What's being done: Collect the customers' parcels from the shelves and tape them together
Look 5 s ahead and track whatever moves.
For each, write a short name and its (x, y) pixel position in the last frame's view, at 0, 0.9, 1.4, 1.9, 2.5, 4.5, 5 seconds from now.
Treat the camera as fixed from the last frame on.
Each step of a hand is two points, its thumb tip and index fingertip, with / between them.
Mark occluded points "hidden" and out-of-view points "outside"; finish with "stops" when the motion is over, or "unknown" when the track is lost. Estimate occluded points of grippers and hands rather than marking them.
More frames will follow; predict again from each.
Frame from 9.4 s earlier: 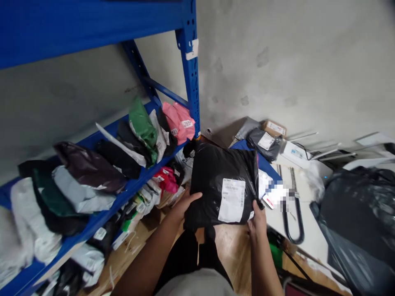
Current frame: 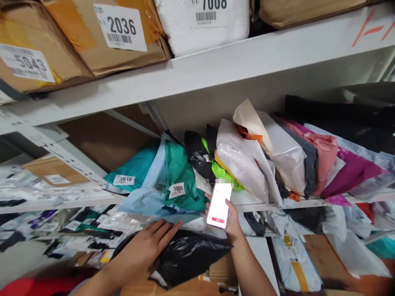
smartphone: (219, 205) (193, 199) (178, 188) (183, 185) hidden hidden hidden
black plastic parcel: (182, 257) (187, 242) (184, 243) (182, 241) (179, 249) hidden hidden
left hand: (152, 256)/(182, 221) (171, 228)/(187, 198) (174, 231)/(188, 199) (176, 224)/(190, 197) (176, 229)/(194, 210) unknown
right hand: (224, 199)/(210, 197) (193, 192)/(190, 184) (174, 202)/(181, 186) (167, 181)/(182, 176) unknown

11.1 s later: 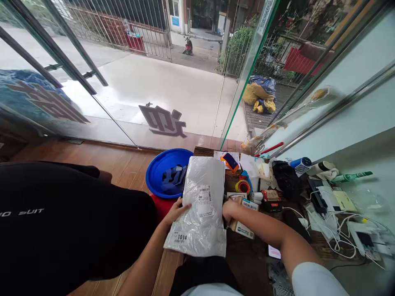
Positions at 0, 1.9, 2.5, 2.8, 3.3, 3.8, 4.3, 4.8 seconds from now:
black plastic parcel: hidden (183, 202) (183, 202) (183, 202) (183, 202) (183, 202) (197, 202) (198, 202)
white plastic parcel: hidden (176, 204) (177, 208) (177, 207) (177, 207) (176, 204) (175, 197) (173, 196)
silvery white padded mailer (1014): (201, 206) (210, 205) (209, 205) (209, 205) (209, 205) (210, 205) (218, 201) (219, 198)
left hand: (190, 205)/(191, 202) (177, 209)/(176, 207) (170, 208)/(172, 209) (172, 208)/(172, 210) (175, 207)/(173, 209) (177, 207)/(169, 204) (183, 207)/(183, 209) (182, 206)/(180, 211)
right hand: (217, 210)/(220, 210) (191, 218)/(189, 219) (193, 219)/(191, 221) (193, 219)/(191, 220) (193, 219)/(191, 220) (193, 223)/(193, 214) (221, 218)/(221, 210) (223, 219)/(223, 212)

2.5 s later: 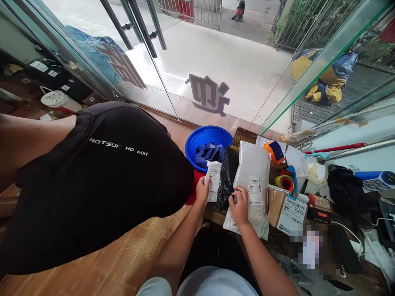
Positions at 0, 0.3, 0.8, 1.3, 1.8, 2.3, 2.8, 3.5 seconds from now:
black plastic parcel: (227, 177) (227, 177) (227, 177) (227, 177) (239, 181) (238, 180) (238, 180) hidden
white plastic parcel: (213, 179) (213, 179) (213, 179) (212, 176) (213, 169) (211, 168) (212, 168) (213, 163)
silvery white padded mailer (1014): (251, 187) (251, 187) (251, 187) (251, 187) (263, 187) (265, 185) (265, 184) (237, 183)
left hand: (210, 178)/(210, 179) (211, 178)/(210, 180) (213, 179)/(210, 179) (216, 179)/(208, 174) (221, 181)/(221, 182) (221, 179)/(218, 184) (222, 180)/(218, 183) (224, 180)/(222, 174)
right hand: (233, 195)/(231, 196) (233, 195)/(231, 196) (234, 195)/(232, 196) (232, 199)/(234, 191) (266, 205)/(266, 197) (269, 207)/(269, 199) (267, 206)/(267, 199) (230, 201)/(231, 190)

